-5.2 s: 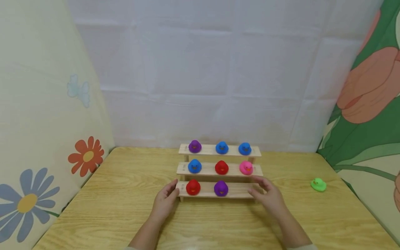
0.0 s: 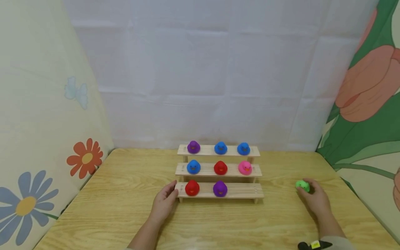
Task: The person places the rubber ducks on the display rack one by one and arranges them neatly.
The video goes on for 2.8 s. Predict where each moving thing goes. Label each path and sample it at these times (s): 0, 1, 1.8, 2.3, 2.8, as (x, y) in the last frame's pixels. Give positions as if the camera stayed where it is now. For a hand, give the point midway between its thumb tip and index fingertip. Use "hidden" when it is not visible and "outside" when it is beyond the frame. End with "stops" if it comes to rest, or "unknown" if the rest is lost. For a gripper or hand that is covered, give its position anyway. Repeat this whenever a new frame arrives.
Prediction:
green rubber duck: (303, 186) (284, 183) (259, 189) (250, 189) (247, 189)
right hand: (286, 181) (268, 179) (245, 185) (235, 187) (232, 186)

